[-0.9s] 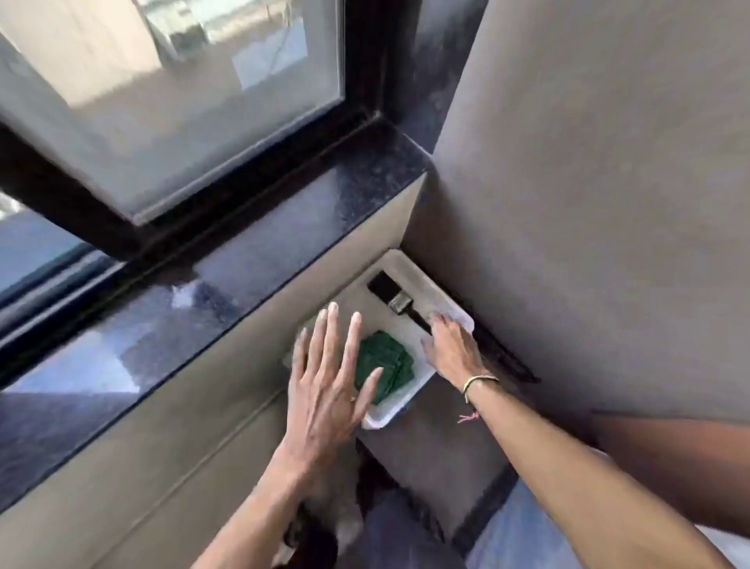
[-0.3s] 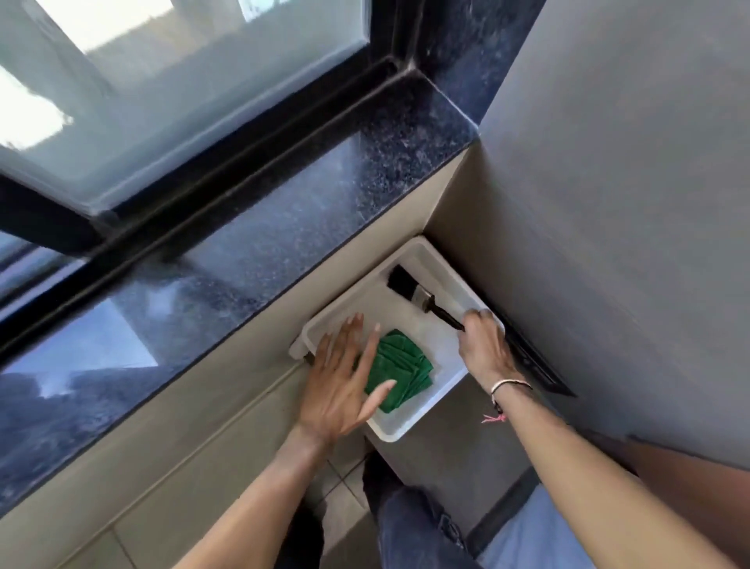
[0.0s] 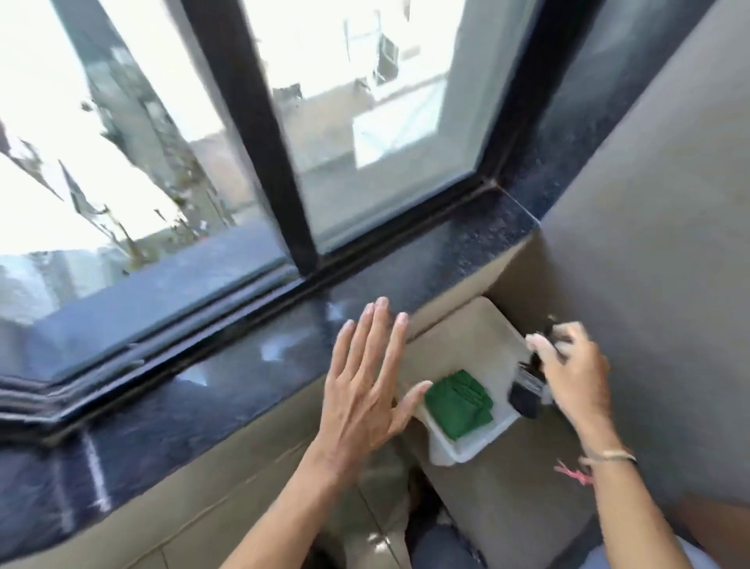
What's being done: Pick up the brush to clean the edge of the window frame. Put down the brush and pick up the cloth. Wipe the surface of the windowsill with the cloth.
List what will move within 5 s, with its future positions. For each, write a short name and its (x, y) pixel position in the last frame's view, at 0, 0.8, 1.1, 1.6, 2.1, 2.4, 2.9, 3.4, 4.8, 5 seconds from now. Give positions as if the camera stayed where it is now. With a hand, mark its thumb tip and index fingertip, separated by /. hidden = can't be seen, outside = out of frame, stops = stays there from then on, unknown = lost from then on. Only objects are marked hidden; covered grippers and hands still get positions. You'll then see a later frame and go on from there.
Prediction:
black paint brush: (532, 375) (191, 284) (208, 287) (481, 309) (509, 365) (484, 347) stops
green cloth: (458, 404) (458, 404) (458, 404) (458, 404) (458, 404) (458, 404) (468, 403) (414, 351) (205, 297) (160, 319)
left hand: (422, 373)/(394, 313) (176, 381)/(131, 341) (175, 380)/(130, 340) (315, 373)/(269, 304) (462, 402)/(437, 364) (454, 396)/(440, 365) (456, 406)/(450, 392) (406, 348)/(382, 332) (117, 425)/(89, 376) (130, 412)/(92, 377)
right hand: (528, 337)/(542, 338) (196, 231)/(195, 233) (218, 247)/(225, 242) (490, 372)/(486, 360) (528, 398)/(526, 385) (513, 376)/(504, 365) (503, 370)/(508, 364) (417, 346)/(408, 325) (188, 299)/(220, 284) (129, 331)/(156, 312)

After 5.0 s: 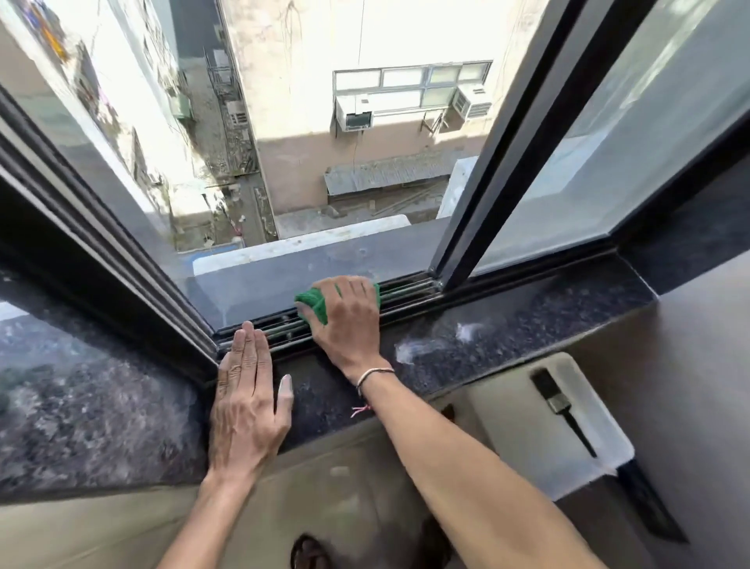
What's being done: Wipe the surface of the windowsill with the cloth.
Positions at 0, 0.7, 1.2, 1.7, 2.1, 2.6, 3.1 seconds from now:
green cloth: (332, 302) (426, 339) (482, 327) (383, 385) (348, 389) (347, 376) (526, 307)
left hand: (284, 378)/(255, 337) (301, 375)/(258, 334) (289, 374)/(256, 333) (282, 376)/(259, 336) (280, 382)/(260, 337) (278, 382)/(259, 337) (373, 365)/(351, 317)
right hand: (299, 305)/(319, 294) (403, 328)/(413, 319) (469, 328)/(481, 314) (376, 406)/(371, 378) (332, 413)/(328, 378) (325, 397)/(328, 360) (500, 321)/(512, 295)

